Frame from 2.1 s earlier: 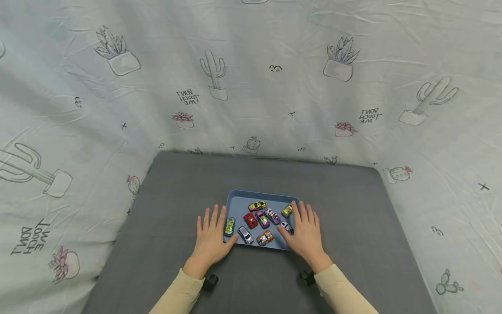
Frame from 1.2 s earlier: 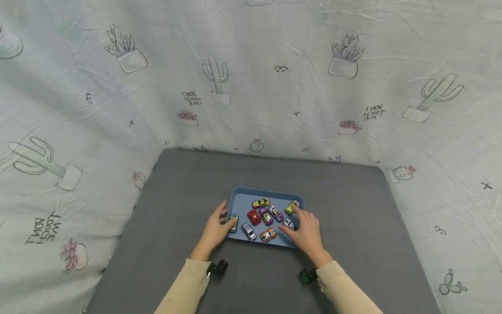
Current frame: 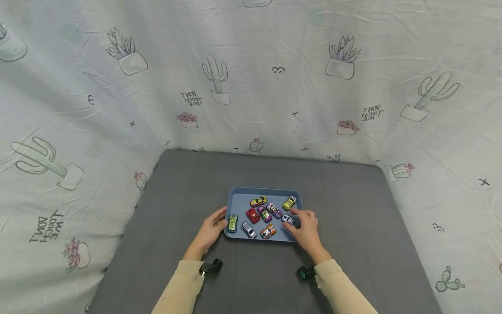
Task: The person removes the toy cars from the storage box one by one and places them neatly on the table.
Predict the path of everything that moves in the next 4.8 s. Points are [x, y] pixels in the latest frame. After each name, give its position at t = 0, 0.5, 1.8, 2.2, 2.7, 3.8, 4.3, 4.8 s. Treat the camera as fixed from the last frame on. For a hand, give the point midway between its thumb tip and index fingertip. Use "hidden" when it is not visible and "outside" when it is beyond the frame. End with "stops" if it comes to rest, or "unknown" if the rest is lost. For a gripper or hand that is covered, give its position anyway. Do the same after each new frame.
white and blue toy car: [288, 220] [288, 220] [303, 202] [318, 198] [321, 202] stops
right hand: [285, 219] [285, 219] [301, 202] [317, 197] [322, 200] [319, 204] [315, 196] [287, 198]

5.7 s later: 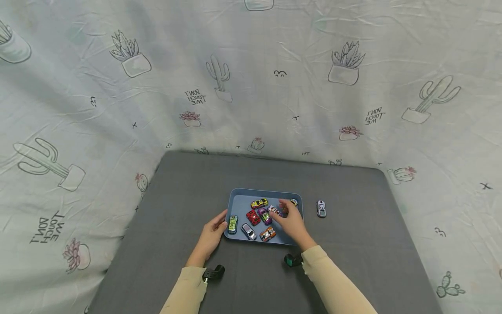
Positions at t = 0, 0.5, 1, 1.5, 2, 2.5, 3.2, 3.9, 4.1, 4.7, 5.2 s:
purple and white toy car: [275, 212] [274, 214] [275, 215] [274, 214] [278, 213] [290, 208] [324, 206] [334, 210] stops
right hand: [273, 208] [272, 214] [273, 216] [273, 217] [277, 214] [288, 209] [322, 207] [334, 211] stops

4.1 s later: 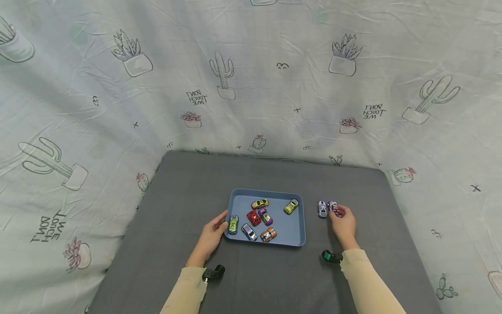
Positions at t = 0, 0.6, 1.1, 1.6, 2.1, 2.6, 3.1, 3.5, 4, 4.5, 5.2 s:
yellow-green toy car: [291, 207] [291, 207] [291, 207] [291, 207] [291, 207] [291, 207] [290, 207] [288, 210] [288, 212] [313, 203] [346, 212]
right hand: [335, 210] [335, 210] [333, 209] [332, 206] [308, 200] [290, 205] [287, 206] [284, 210] [285, 211] [312, 202] [346, 212]

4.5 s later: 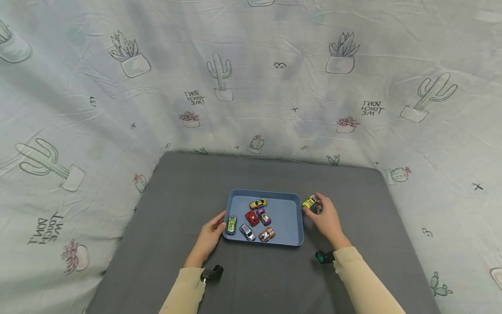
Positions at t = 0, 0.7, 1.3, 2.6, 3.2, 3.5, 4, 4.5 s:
yellow-green toy car: [310, 202] [342, 211] [341, 212] [337, 209] stops
right hand: [309, 202] [343, 212] [343, 212] [341, 207] [341, 207] [341, 209] [340, 207] [322, 201]

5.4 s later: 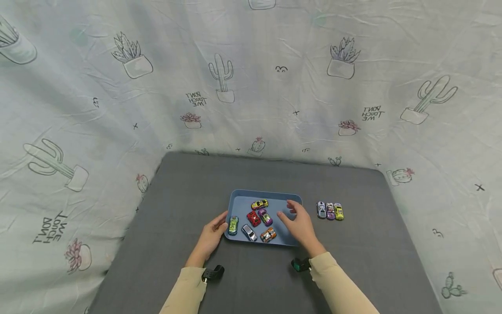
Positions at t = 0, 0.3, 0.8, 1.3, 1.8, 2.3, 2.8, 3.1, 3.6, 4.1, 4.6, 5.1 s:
purple toy car with green roof: [265, 217] [265, 217] [265, 217] [265, 217] [265, 216] [266, 216] [268, 217] [270, 216] [287, 210] [319, 209] [333, 209] [350, 210]
right hand: [281, 208] [274, 210] [266, 215] [263, 218] [263, 219] [264, 221] [265, 222] [267, 221] [285, 215] [317, 213] [333, 213] [350, 214]

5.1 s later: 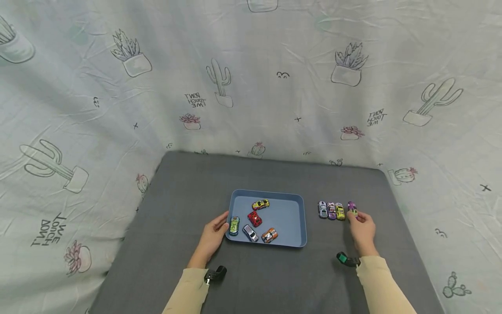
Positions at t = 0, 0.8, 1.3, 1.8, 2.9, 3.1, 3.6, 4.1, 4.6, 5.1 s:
right hand: [353, 214] [352, 214] [351, 213] [351, 213] [309, 205] [294, 208] [276, 220] [271, 227] [268, 231] [267, 232]

